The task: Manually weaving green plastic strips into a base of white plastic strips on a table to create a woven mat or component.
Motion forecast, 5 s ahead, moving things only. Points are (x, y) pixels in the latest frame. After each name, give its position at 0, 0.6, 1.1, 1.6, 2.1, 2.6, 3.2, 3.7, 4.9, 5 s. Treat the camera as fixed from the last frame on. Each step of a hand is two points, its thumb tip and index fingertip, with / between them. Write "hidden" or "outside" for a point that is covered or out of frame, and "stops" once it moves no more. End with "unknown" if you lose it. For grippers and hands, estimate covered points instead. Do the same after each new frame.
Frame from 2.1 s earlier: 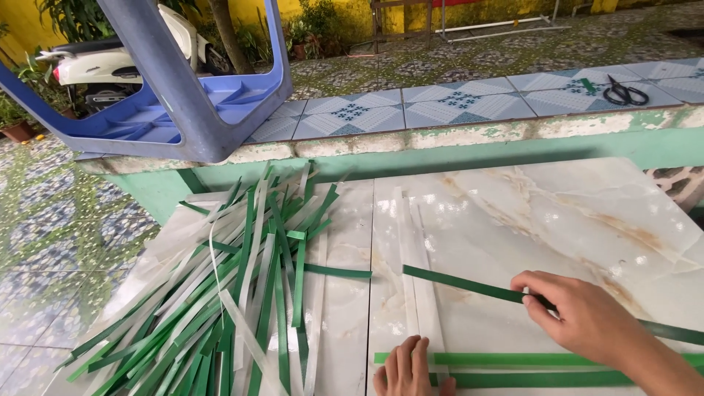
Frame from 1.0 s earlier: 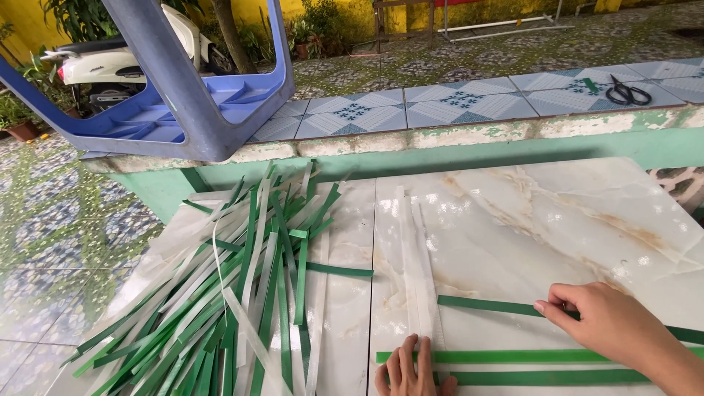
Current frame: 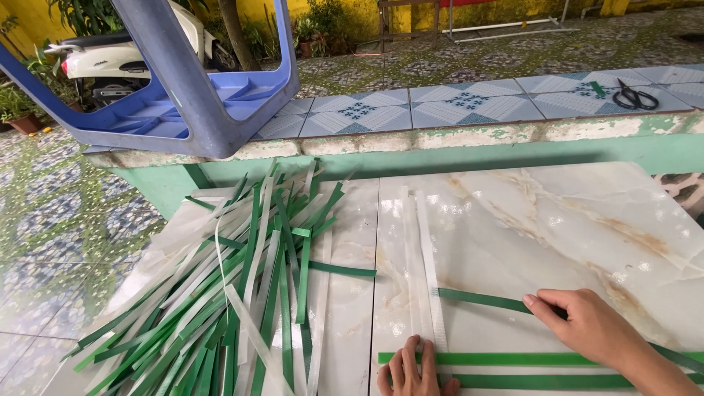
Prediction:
dark green plastic strip: (572, 316) (568, 312) (565, 314) (562, 307) (535, 321) (538, 341) (542, 338) (532, 340) stops
left hand: (453, 377)/(426, 345) (450, 373)/(426, 346) (452, 374)/(428, 346) (453, 378)/(429, 349) (452, 377)/(428, 348) (453, 372)/(428, 346) outside/(400, 300) (394, 391)/(388, 299) (397, 381)/(402, 357) (399, 383)/(404, 348)
right hand: (527, 300)/(563, 324) (514, 298)/(552, 321) (507, 302)/(551, 317) (498, 295)/(540, 310) (476, 324)/(473, 333) (479, 348)/(466, 328) (469, 392)/(459, 313) (473, 389)/(457, 318) (483, 378)/(465, 365) (483, 376)/(466, 366)

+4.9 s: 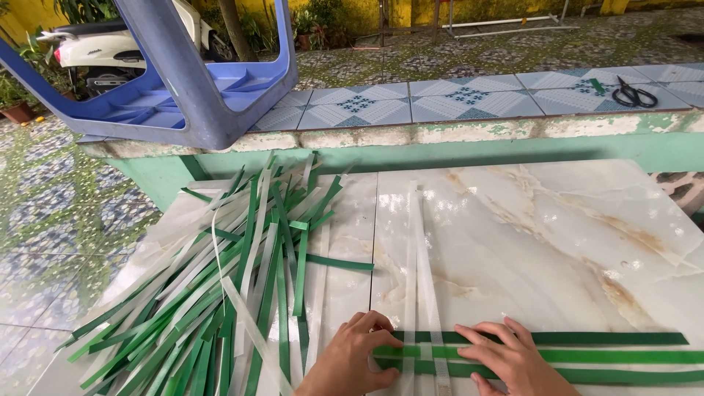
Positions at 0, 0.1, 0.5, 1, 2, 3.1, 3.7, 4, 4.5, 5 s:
medium green plastic strip: (543, 375) (544, 374) (545, 369) (546, 371) (547, 372) (547, 372) (547, 371) (547, 371) (549, 393) (543, 358)
left hand: (393, 373)/(399, 350) (396, 375)/(401, 341) (414, 389)/(417, 338) (422, 389)/(422, 338) outside/(428, 351) (422, 395)/(423, 346) (419, 382)/(422, 342) (415, 395)/(420, 338) (405, 388)/(412, 326) (410, 394)/(414, 333)
right hand: (479, 371)/(461, 358) (478, 369)/(462, 360) (460, 378)/(448, 346) (446, 386)/(439, 327) (437, 394)/(437, 327) outside/(443, 322) outside/(442, 322) outside/(445, 316) (459, 386)/(452, 318) (463, 379)/(449, 317)

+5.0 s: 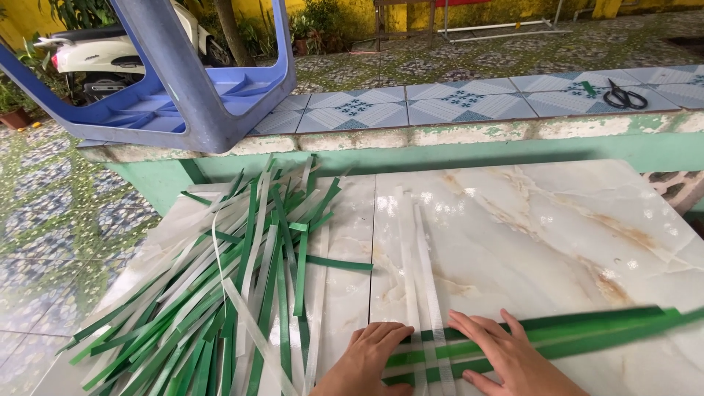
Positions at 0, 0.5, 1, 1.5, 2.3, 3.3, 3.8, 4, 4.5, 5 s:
bright green plastic strip: (528, 339) (524, 335) (525, 336) (530, 344) (533, 345) (533, 344) (533, 345) (531, 344) (533, 346) (537, 351)
medium green plastic strip: (539, 352) (537, 351) (538, 351) (537, 352) (543, 366) (543, 364) (543, 367) stops
left hand: (410, 390)/(413, 330) (410, 389)/(419, 338) (412, 388)/(436, 360) (415, 387)/(436, 362) (405, 375)/(435, 365) (415, 380)/(424, 313) (411, 383)/(430, 330) (409, 385)/(431, 338) (460, 394)/(453, 339) (461, 395)/(452, 339)
right hand: (462, 375)/(447, 314) (473, 374)/(442, 334) (472, 371)/(444, 334) (475, 377)/(445, 336) (474, 372)/(444, 336) (454, 379)/(441, 333) (456, 380)/(447, 333) (468, 373)/(457, 347) (468, 378)/(458, 351) (477, 380)/(458, 354)

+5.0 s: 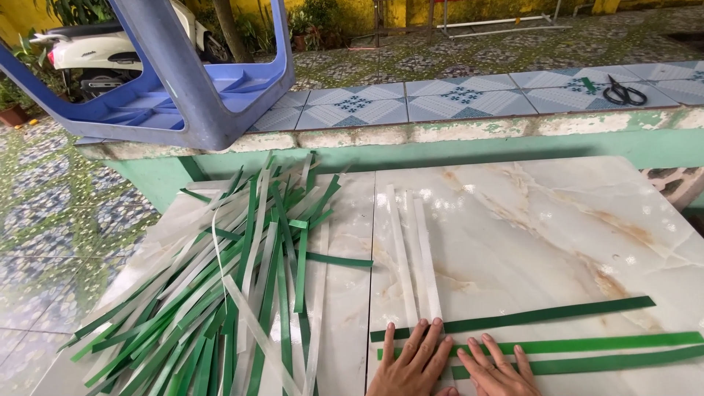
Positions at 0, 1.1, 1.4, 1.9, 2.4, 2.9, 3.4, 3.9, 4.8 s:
dark green plastic strip: (513, 319) (523, 330) (524, 329) (529, 331) stops
left hand: (461, 390)/(452, 335) (459, 391)/(452, 335) (460, 390)/(451, 336) (460, 390)/(451, 337) (459, 394)/(448, 332) outside/(385, 302) (411, 387)/(413, 355) (406, 377)/(415, 359) (404, 377)/(400, 312)
right hand: (477, 376)/(458, 350) (471, 357)/(466, 322) (476, 358)/(470, 323) (483, 360)/(476, 327) (477, 365)/(477, 328) (465, 381)/(471, 319) outside/(467, 378) outside/(463, 377) (470, 378)/(468, 304)

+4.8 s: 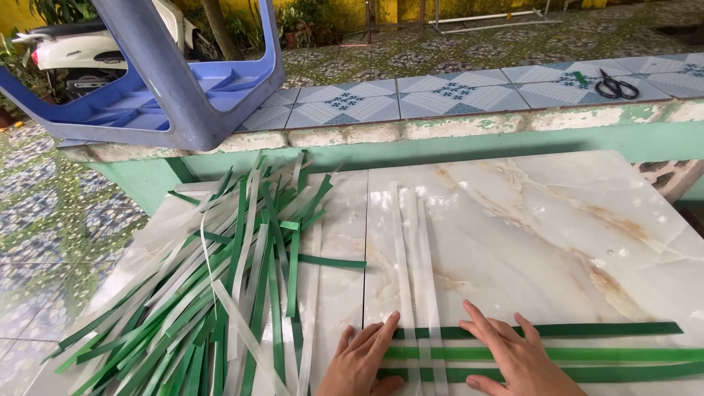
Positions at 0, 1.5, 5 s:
left hand: (400, 380)/(395, 313) (409, 385)/(398, 306) (396, 279)/(403, 292)
right hand: (467, 378)/(464, 303) (451, 383)/(448, 300) (499, 347)/(507, 325)

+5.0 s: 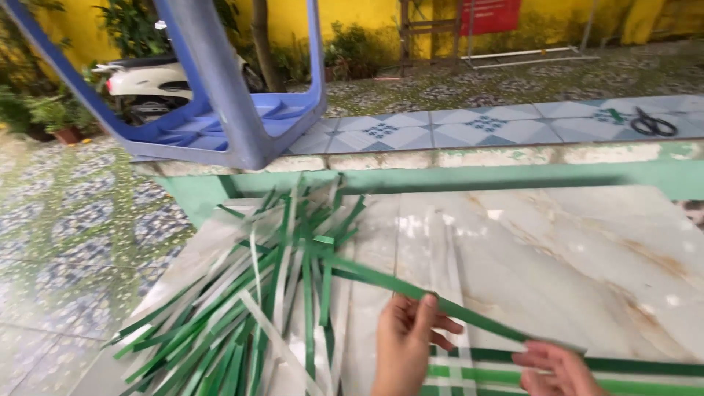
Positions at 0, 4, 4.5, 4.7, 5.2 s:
dark green plastic strip: hidden hidden hidden (270, 308) (561, 304)
left hand: (429, 295)/(435, 309) (324, 348)/(313, 341) (313, 333)/(307, 338) (280, 320)/(278, 329) (493, 328)/(496, 299)

